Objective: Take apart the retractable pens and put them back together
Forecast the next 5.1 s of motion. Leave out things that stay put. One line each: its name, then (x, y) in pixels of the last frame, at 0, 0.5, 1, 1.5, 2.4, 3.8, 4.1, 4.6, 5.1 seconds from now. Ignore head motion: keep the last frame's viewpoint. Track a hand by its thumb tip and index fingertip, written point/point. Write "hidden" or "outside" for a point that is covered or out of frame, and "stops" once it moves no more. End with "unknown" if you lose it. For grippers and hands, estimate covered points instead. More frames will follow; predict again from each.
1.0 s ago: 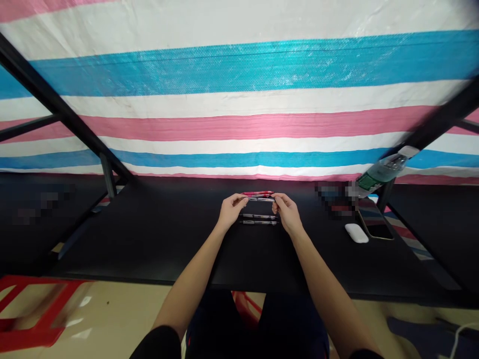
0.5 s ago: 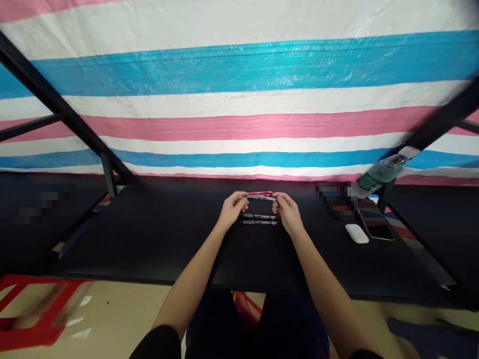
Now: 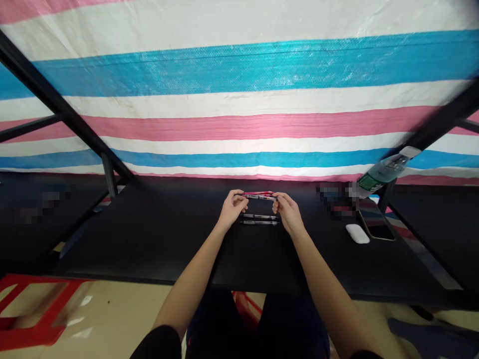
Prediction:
black retractable pen with clear barrel: (260, 198) (261, 200) (261, 199) (262, 200) (276, 199) (280, 194) stops
left hand: (249, 200)/(244, 194) (250, 199)/(249, 203) (249, 197)/(249, 205) (249, 197)/(249, 204) (243, 196)/(242, 197) (240, 194)/(244, 192) (242, 196)/(243, 193) stops

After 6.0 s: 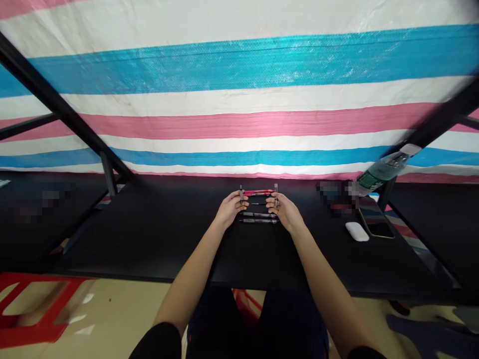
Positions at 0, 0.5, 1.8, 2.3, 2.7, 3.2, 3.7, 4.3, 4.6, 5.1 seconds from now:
black retractable pen with clear barrel: (276, 194) (283, 198) (287, 202) (287, 202) hidden hidden hidden hidden hidden hidden
thin black pen refill: (259, 203) (259, 203) (259, 203) (259, 203) (265, 203) (264, 205) (264, 195) (263, 200) (264, 195) (263, 196)
right hand: (276, 195)/(273, 195) (284, 202)/(283, 202) unknown

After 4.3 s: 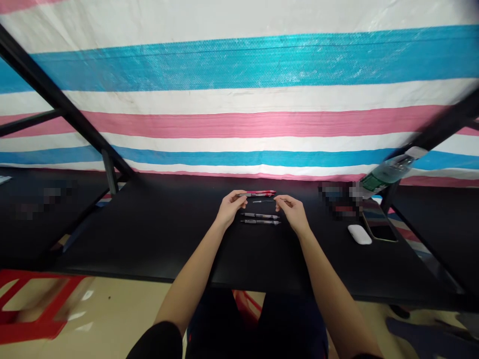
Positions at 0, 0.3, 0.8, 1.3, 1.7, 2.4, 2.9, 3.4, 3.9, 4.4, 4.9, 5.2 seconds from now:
black retractable pen with clear barrel: hidden hidden hidden (279, 196) (278, 195) (280, 195) (276, 198) (264, 199) stops
thin black pen refill: (265, 200) (266, 196) (266, 197) (264, 197) (264, 193) (262, 191) hidden hidden hidden hidden hidden hidden
left hand: (247, 197)/(246, 194) (247, 197)/(247, 194) (248, 200)/(248, 196) (251, 200)/(251, 198) (252, 201)/(250, 198) (248, 196)/(247, 197) (251, 198)/(250, 201) (249, 194)/(248, 206) (252, 197)/(249, 204) (254, 200)/(251, 200) (252, 197)/(250, 201) (251, 196)/(250, 205)

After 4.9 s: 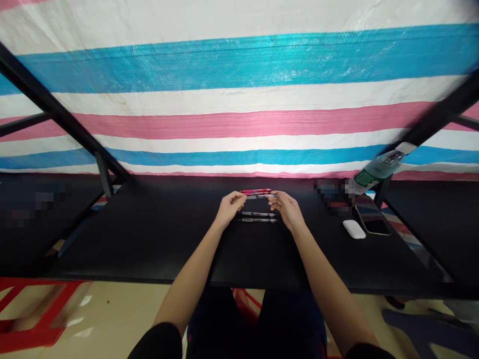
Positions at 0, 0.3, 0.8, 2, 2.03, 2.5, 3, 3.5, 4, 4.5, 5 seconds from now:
black retractable pen with clear barrel: (260, 196) (261, 197) (260, 197) (265, 197) (265, 197) (264, 198) (280, 195) (264, 198) (264, 199) (286, 200) (285, 200)
right hand: (278, 192)/(272, 194) (278, 192)/(272, 194) (279, 192)/(273, 194) (283, 191)/(277, 194) (283, 191)/(277, 194) (283, 191)/(277, 194) (284, 191)/(276, 194) (281, 192)/(274, 194) (279, 191)/(274, 195) (317, 188)/(308, 205) (314, 188)/(306, 204)

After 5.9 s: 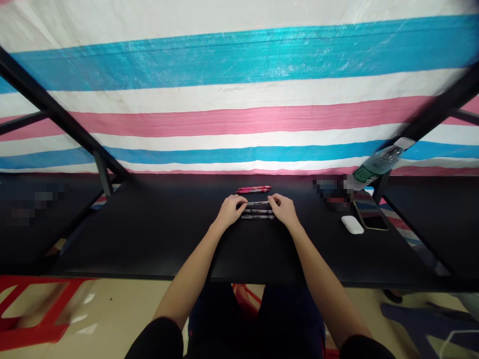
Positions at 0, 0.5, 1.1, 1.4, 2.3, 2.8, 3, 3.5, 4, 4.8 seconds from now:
red retractable pen with clear barrel: (253, 190) (253, 190) (255, 190) (254, 191) (259, 196) (264, 193) (264, 194) (259, 196) stops
left hand: (246, 204)/(248, 205) (243, 205)/(246, 206) (239, 200)/(241, 194) (240, 200)/(242, 195) (244, 196)/(245, 194) (249, 205)/(250, 210) (247, 204)/(249, 210) (245, 198)/(246, 197) (244, 196)/(244, 201) (247, 195)/(246, 204)
right hand: (269, 197)/(270, 205) (267, 201)/(268, 207) (264, 201)/(265, 192) (265, 200)/(264, 192) (275, 191)/(272, 193) (280, 189)/(277, 191) (279, 189)/(276, 192) (273, 192)/(269, 193) (272, 193)/(269, 193) (273, 192)/(267, 190)

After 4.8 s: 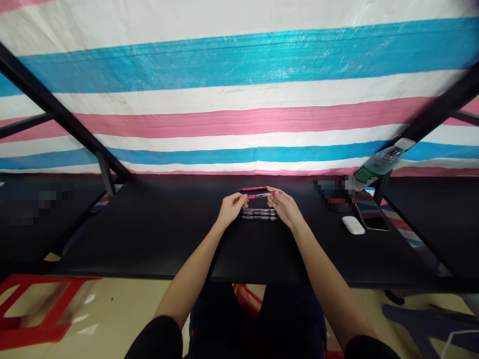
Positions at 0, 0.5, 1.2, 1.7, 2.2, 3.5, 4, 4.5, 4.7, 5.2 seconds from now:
red retractable pen with clear barrel: (260, 195) (261, 196) (262, 195) (272, 191) (279, 193) (278, 193) (277, 191) (281, 190) stops
red pen grip section: hidden hidden hidden (247, 194) (243, 195) (239, 193) (238, 188) stops
left hand: (248, 195)/(247, 204) (247, 196)/(248, 198) (249, 197)/(248, 199) (244, 193)/(244, 197) (242, 194)/(241, 195) (237, 193)/(237, 192) (239, 194)/(235, 194) (237, 191)/(237, 189) stops
right hand: (274, 193)/(268, 190) (274, 194)/(270, 193) (274, 193)/(271, 193) (280, 190)/(278, 190) (283, 190)/(282, 191) (282, 190)/(281, 191) (277, 192)/(281, 192) (282, 190)/(279, 188) stops

